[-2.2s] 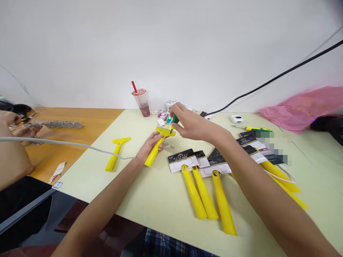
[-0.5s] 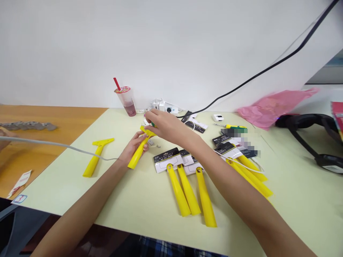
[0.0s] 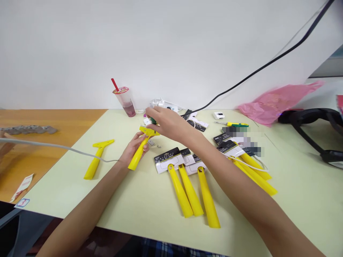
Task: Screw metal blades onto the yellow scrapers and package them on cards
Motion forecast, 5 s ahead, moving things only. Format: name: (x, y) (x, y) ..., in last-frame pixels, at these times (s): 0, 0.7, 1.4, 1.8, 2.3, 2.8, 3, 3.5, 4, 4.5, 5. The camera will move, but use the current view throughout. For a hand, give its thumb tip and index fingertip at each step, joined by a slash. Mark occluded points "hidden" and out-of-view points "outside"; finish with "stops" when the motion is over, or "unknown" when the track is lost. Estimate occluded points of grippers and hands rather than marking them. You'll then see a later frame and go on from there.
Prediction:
yellow scraper: (140, 148) (140, 148) (139, 147) (140, 147) (140, 146) (140, 147) (140, 147) (139, 147) (140, 147) (136, 144) (132, 145)
green and yellow screwdriver: (152, 121) (155, 123) (155, 121) (158, 122) (162, 122) (158, 124) (162, 122) (160, 122) (163, 122) (166, 115) (173, 106)
left hand: (147, 135)/(145, 133) (147, 135)/(143, 132) (145, 134)/(143, 131) (145, 134)/(143, 131) (145, 134)/(143, 131) (146, 135)/(142, 132) (147, 134)/(143, 131) (145, 134)/(142, 131) (145, 135)/(142, 132) (139, 131)/(137, 129) (134, 131)/(134, 129)
right hand: (150, 124)/(147, 120) (154, 125)/(151, 125) (157, 123)/(153, 119) (155, 124)/(159, 115) (151, 124)/(167, 124) (155, 127)/(161, 119) (151, 124)/(168, 125) (157, 125)/(162, 119) (155, 125)/(169, 123) (156, 114)/(170, 114) (164, 106)/(175, 106)

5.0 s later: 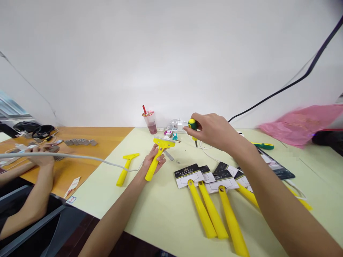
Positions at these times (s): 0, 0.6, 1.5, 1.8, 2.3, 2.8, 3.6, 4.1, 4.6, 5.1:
yellow scraper: (156, 158) (156, 157) (159, 156) (169, 133) (164, 106) (148, 106) (167, 102) (166, 110) (175, 118) (197, 130)
green and yellow screwdriver: (193, 128) (216, 132) (222, 128) (228, 108) (221, 117) (197, 128) (210, 121) (212, 120) (206, 127) (207, 121)
black and white packaging card: (215, 142) (215, 142) (219, 139) (204, 108) (194, 105) (172, 119) (197, 102) (190, 117) (186, 131) (185, 122)
left hand: (159, 147)/(159, 145) (159, 145)/(157, 144) (163, 146)/(160, 144) (171, 122)/(163, 122) (160, 89)/(156, 84) (140, 93)/(129, 89) (160, 95)/(155, 91) (158, 101)/(156, 92) (171, 105)/(172, 103) (183, 106)/(184, 119)
right hand: (186, 127)/(195, 128) (216, 136)/(219, 133) (217, 137)/(225, 134) (205, 106)/(214, 114) (201, 105)/(205, 113) (177, 121)/(183, 127) (191, 107)/(201, 107) (191, 126)/(193, 126) (187, 138)/(194, 137) (185, 128)/(188, 128)

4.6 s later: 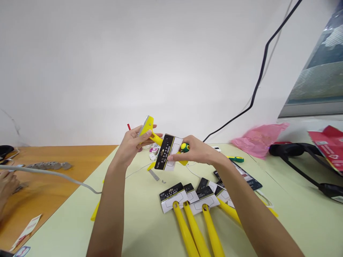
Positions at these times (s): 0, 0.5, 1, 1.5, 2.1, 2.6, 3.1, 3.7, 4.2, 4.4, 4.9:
yellow scraper: (158, 140) (176, 152) (177, 155) (180, 151) (176, 144) (174, 147) (173, 148) (179, 143) (182, 145) (181, 147) (179, 152)
green and yellow screwdriver: (185, 148) (185, 143) (183, 144) (186, 143) (186, 139) (186, 140) (188, 144) (193, 143) (194, 147) (193, 147) (192, 155)
black and white packaging card: (168, 152) (166, 144) (165, 143) (169, 134) (170, 144) (171, 146) (172, 149) (172, 127) (174, 128) (175, 131) (179, 134)
left hand: (153, 130)/(155, 126) (163, 132)/(166, 141) (166, 145)/(167, 134) (168, 138)/(166, 130) (169, 150)/(168, 129) (158, 145)/(168, 133) (164, 153)/(172, 139) (155, 132)/(168, 135) (172, 134)/(165, 117) (180, 145)/(163, 111) (195, 157)/(168, 113)
right hand: (168, 160)/(175, 157) (166, 150)/(169, 149) (164, 152)/(171, 150) (168, 147)/(171, 148) (180, 145)/(170, 137) (180, 143)/(172, 140) (176, 146)/(168, 144) (174, 136)/(177, 141) (178, 135)/(177, 147) (178, 139)/(177, 146) unknown

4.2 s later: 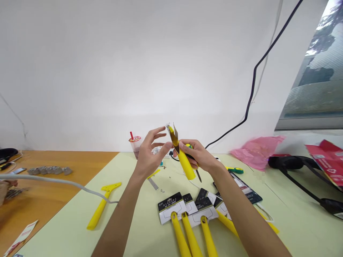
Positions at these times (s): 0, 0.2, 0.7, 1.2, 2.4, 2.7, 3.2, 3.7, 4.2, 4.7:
yellow scraper: (181, 153) (180, 155) (176, 160) (171, 157) (172, 151) (172, 149) (177, 141) (183, 145) (182, 153) (184, 167)
green and yellow screwdriver: (191, 156) (191, 156) (190, 163) (189, 171) (188, 167) (188, 166) (189, 156) (191, 158) (188, 152) (189, 152)
black and white packaging card: (174, 137) (174, 141) (178, 143) (177, 140) (175, 138) (175, 140) (170, 142) (165, 137) (166, 138) (171, 143)
left hand: (171, 143)/(166, 128) (178, 153)/(165, 122) (192, 165)/(169, 124) (193, 159)/(165, 123) (189, 153)/(158, 124) (183, 152)/(154, 125) (166, 140)/(168, 139) (163, 136)/(162, 129) (154, 130)/(155, 128) (176, 150)/(167, 130)

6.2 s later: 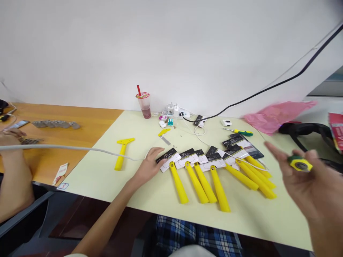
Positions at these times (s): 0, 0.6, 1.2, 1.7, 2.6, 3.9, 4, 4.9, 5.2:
green and yellow screwdriver: (298, 163) (226, 224) (231, 194) (222, 142) (217, 147) (211, 149) (211, 150) (200, 155) (201, 156)
yellow scraper: (122, 153) (121, 155) (207, 194) (215, 148) (211, 152) (205, 159) (205, 160) (196, 168) (197, 169)
metal blade: (166, 140) (166, 140) (166, 140) hidden hidden (171, 138) (168, 136) (174, 143) (175, 144)
left hand: (164, 158)/(165, 150) (121, 163)/(121, 153) (201, 194)/(201, 182) (171, 134)/(174, 131) unknown
right hand: (293, 149)/(292, 152) (226, 220)/(214, 210) (216, 198)/(216, 189) (207, 144)/(215, 143) (204, 144)/(210, 146) (197, 154)/(206, 152) (197, 154)/(206, 152) (188, 167)/(198, 162) (189, 168)/(199, 163)

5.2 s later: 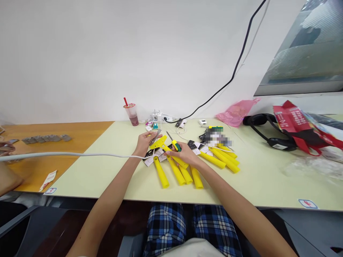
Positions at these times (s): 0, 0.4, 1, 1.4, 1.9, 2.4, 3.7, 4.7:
green and yellow screwdriver: (175, 144) (174, 146) (177, 142) (182, 141) (182, 141) (190, 137) stops
yellow scraper: (170, 152) (170, 153) (174, 157) (179, 161) (180, 160) (184, 156) stops
metal blade: (154, 137) (154, 138) (163, 141) (169, 143) (169, 143) (172, 139) stops
small yellow clamp plate: (148, 135) (148, 135) (148, 135) (148, 135) (148, 135) (148, 134) (148, 119) (175, 137)
left hand: (159, 132)/(157, 134) (159, 133)/(159, 134) (167, 139)/(166, 139) (171, 144)/(173, 140) (170, 145)/(173, 140) (149, 135)/(147, 133) (153, 122)/(148, 123) (176, 140)/(175, 134)
right hand: (166, 154)/(175, 150) (165, 154)/(173, 152) (166, 147)/(173, 148) (169, 145)/(176, 145) (169, 144)/(178, 145) (176, 138)/(185, 139) stops

